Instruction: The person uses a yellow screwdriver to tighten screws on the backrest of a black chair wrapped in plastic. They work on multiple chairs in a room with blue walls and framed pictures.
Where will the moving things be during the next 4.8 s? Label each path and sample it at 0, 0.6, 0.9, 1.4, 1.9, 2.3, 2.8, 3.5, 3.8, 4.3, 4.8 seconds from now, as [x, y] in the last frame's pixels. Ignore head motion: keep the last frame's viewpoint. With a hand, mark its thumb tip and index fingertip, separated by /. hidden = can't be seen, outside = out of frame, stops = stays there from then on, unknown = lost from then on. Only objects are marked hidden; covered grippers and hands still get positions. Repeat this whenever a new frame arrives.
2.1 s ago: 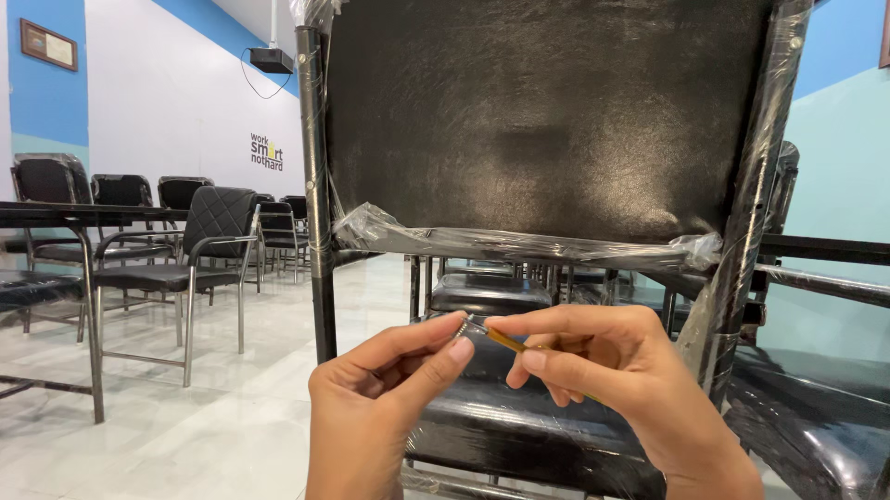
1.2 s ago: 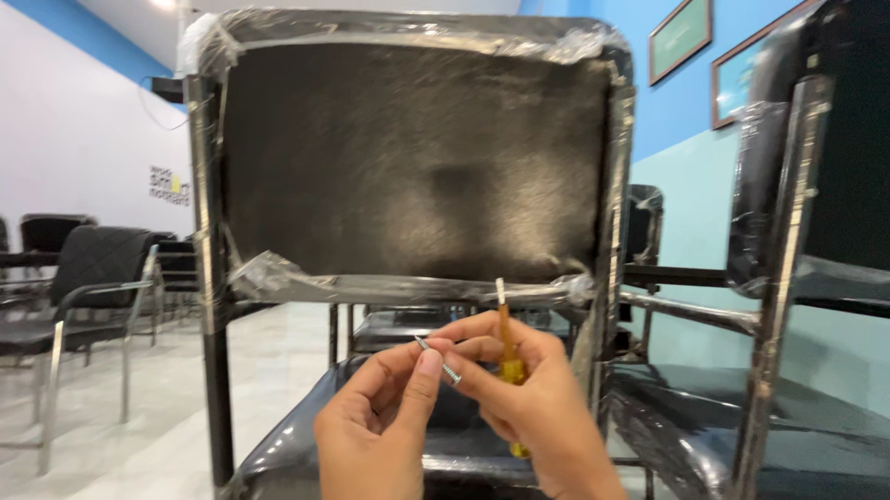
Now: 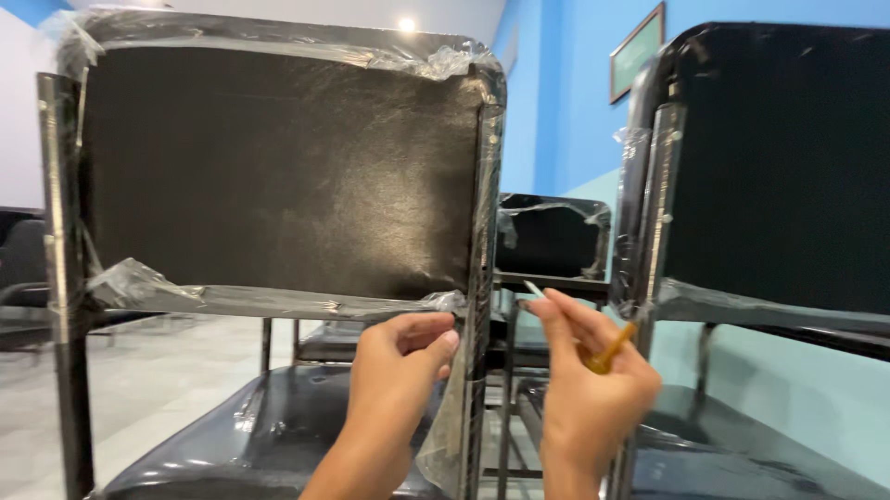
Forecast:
yellow screwdriver: [602, 360] [571, 374] [574, 377] [560, 351] [555, 363] [555, 334] [539, 335] [554, 345] [560, 349] [536, 344] [527, 335]
silver screw: [535, 290] [520, 299] [524, 304] [509, 284] [516, 296] [523, 262] [507, 271] [511, 318] [527, 274] [506, 279] [491, 271]
left hand: [455, 328]/[451, 321] [484, 343]/[473, 274] [479, 365]/[475, 285] [469, 374]/[467, 314] [493, 415]/[474, 315] [502, 374]/[480, 306] [521, 375]/[475, 307] [510, 345]/[508, 311] [520, 349]/[516, 302] [489, 345]/[480, 295] [490, 345]/[478, 287]
right hand: [546, 301]/[555, 294] [536, 302]/[550, 298] [529, 305]/[546, 301] [523, 294]/[534, 280] [523, 303]/[536, 296] [536, 269]/[550, 265] [520, 276]/[530, 268] [525, 327]/[542, 314] [526, 295]/[542, 288] [515, 285]/[526, 280] [501, 276]/[512, 273]

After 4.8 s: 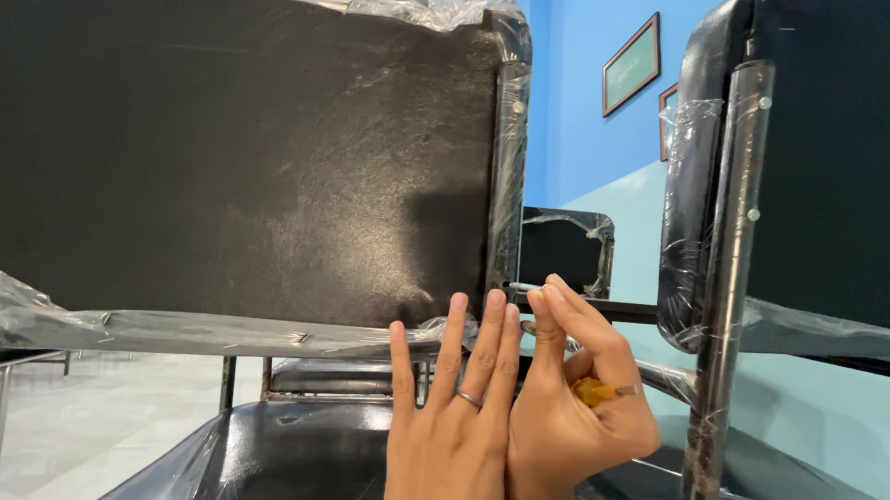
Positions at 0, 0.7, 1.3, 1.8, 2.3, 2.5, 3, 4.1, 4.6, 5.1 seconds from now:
yellow screwdriver: [591, 393] [595, 407] [605, 404] [609, 416] [622, 429] [622, 429] [630, 399] [649, 384] [662, 379] [653, 392]
silver screw: [527, 286] [529, 298] [533, 294] [544, 297] [558, 300] [559, 302] [546, 291] [563, 293] [569, 288] [563, 294]
left hand: [521, 399]/[504, 310] [528, 397]/[512, 316] [521, 395]/[519, 314] [557, 410]/[531, 323] [554, 399]/[527, 318] [531, 405]/[511, 290] [515, 363]/[514, 285] [548, 391]/[538, 291] [553, 400]/[545, 292] [548, 420]/[545, 295]
right hand: [543, 293]/[563, 288] [540, 309]/[557, 305] [555, 314]/[567, 304] [550, 343]/[560, 312] [565, 339]/[564, 329] [559, 332]/[569, 330] [556, 313]/[569, 307] [566, 311]/[590, 297] [579, 309]/[601, 292] [575, 319]/[597, 302]

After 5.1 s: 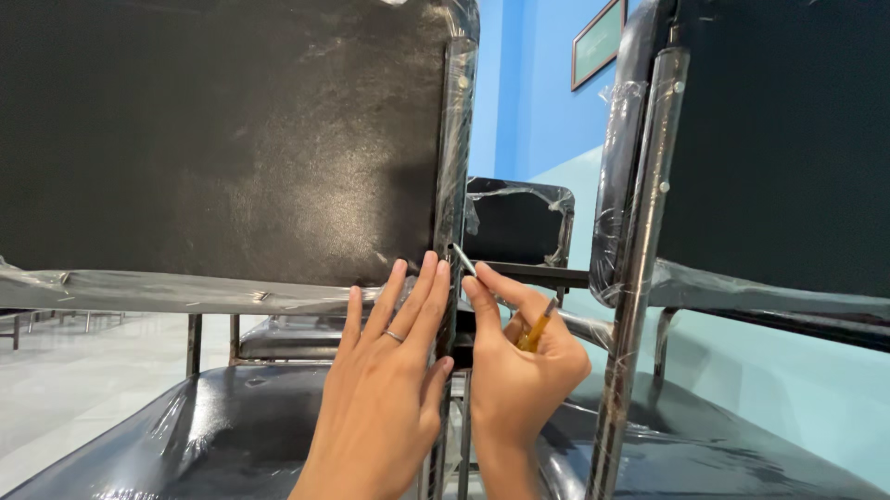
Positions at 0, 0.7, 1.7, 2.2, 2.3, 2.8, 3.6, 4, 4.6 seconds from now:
yellow screwdriver: [530, 339] [517, 342] [497, 316] [493, 307] [494, 302] [487, 281] [481, 292] [468, 277] [475, 301]
silver screw: [464, 260] [455, 260] [441, 256] [443, 253] [445, 251] [454, 250] [444, 256] stops
left hand: [448, 363]/[444, 260] [450, 367]/[439, 269] [442, 374]/[436, 275] [444, 375]/[436, 272] [447, 376]/[436, 272] [445, 383]/[437, 278] [445, 380]/[434, 283] [439, 377]/[440, 283] [445, 375]/[432, 282]
right hand: [473, 281]/[492, 267] [461, 281]/[478, 267] [451, 265]/[456, 243] [452, 259]/[461, 244] [452, 254]/[461, 241] [436, 247]/[466, 272] [442, 258]/[457, 258] [447, 244]/[466, 265] [435, 264]/[468, 265]

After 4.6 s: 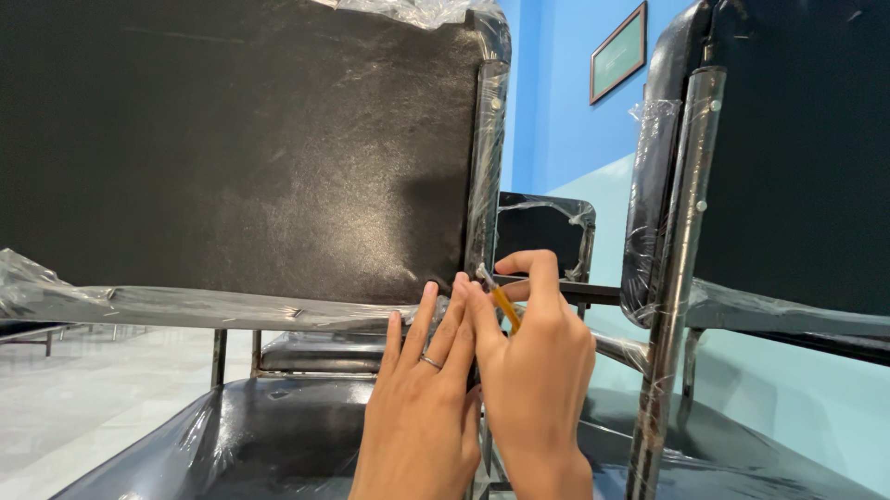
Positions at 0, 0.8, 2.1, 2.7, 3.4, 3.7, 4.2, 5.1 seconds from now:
yellow screwdriver: [512, 317] [502, 305] [538, 319] [556, 336] [525, 364] [542, 346] [533, 347] [529, 346]
left hand: [478, 390]/[466, 297] [480, 399]/[468, 286] [472, 400]/[463, 296] [463, 365]/[457, 308] [477, 337]/[486, 321] [508, 340]/[500, 302] [494, 343]/[491, 305] [495, 340]/[495, 303]
right hand: [471, 279]/[503, 280] [488, 278]/[490, 273] [479, 303]/[526, 321] [536, 347]/[542, 301] [515, 373]/[530, 339] [527, 352]/[551, 341] [520, 353]/[541, 336] [515, 347]/[537, 335]

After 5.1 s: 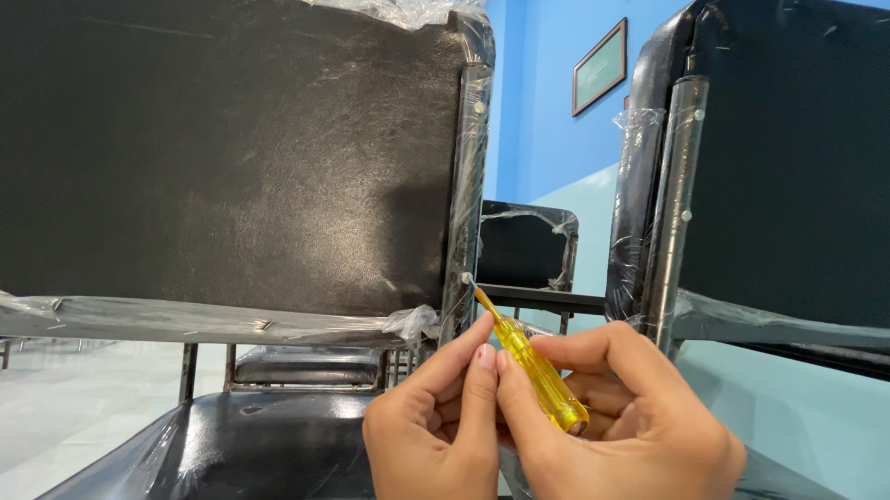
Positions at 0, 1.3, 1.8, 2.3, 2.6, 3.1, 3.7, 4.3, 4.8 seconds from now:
yellow screwdriver: [526, 357] [503, 349] [503, 358] [498, 354] [500, 349] [500, 340] [558, 346] [547, 335] [498, 313]
left hand: [490, 351]/[490, 311] [495, 359]/[490, 317] [475, 370]/[499, 313] [520, 360]/[497, 319] [514, 359]/[490, 336] [497, 363]/[510, 313] [548, 352]/[564, 312] [514, 438]/[533, 331] [341, 485]/[281, 350]
right hand: [511, 358]/[534, 346] [467, 372]/[517, 348] [545, 416]/[534, 374] [537, 410]/[530, 371] [522, 414]/[524, 367] [525, 393]/[526, 351] [558, 376]/[588, 338] [539, 370]/[568, 337] [527, 334]/[546, 302]

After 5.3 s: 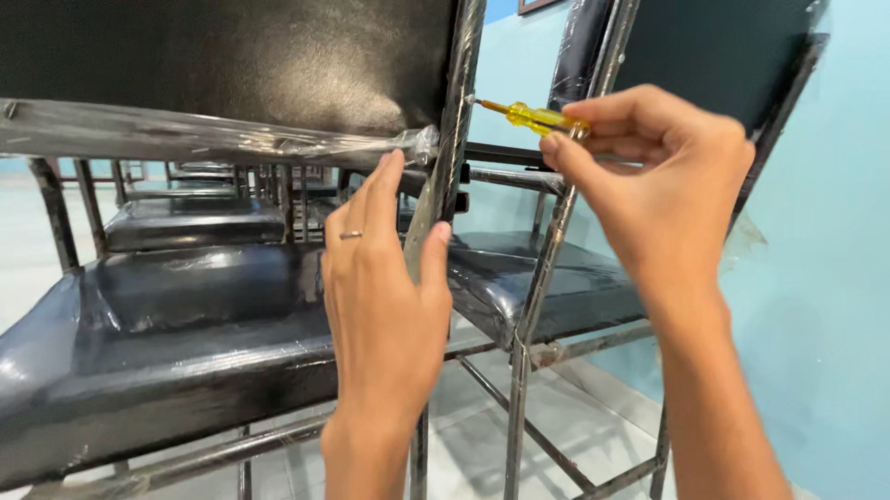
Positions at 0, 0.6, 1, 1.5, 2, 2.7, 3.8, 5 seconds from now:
yellow screwdriver: [534, 118] [507, 149] [512, 135] [500, 133] [493, 134] [501, 132] [506, 135] [493, 135]
left hand: [443, 225]/[393, 151] [503, 179]/[527, 118] [508, 179]/[513, 121] [489, 164]/[488, 124] [483, 159]/[486, 118] [450, 150]/[494, 126] [486, 181]/[493, 133] [475, 163]/[489, 127]
right hand: [553, 126]/[569, 104] [507, 173]/[516, 152] [516, 144]/[524, 148] [504, 154]/[524, 138] [502, 161]/[512, 147] [515, 159]/[527, 127] [513, 155]/[519, 140] [510, 159]/[512, 144]

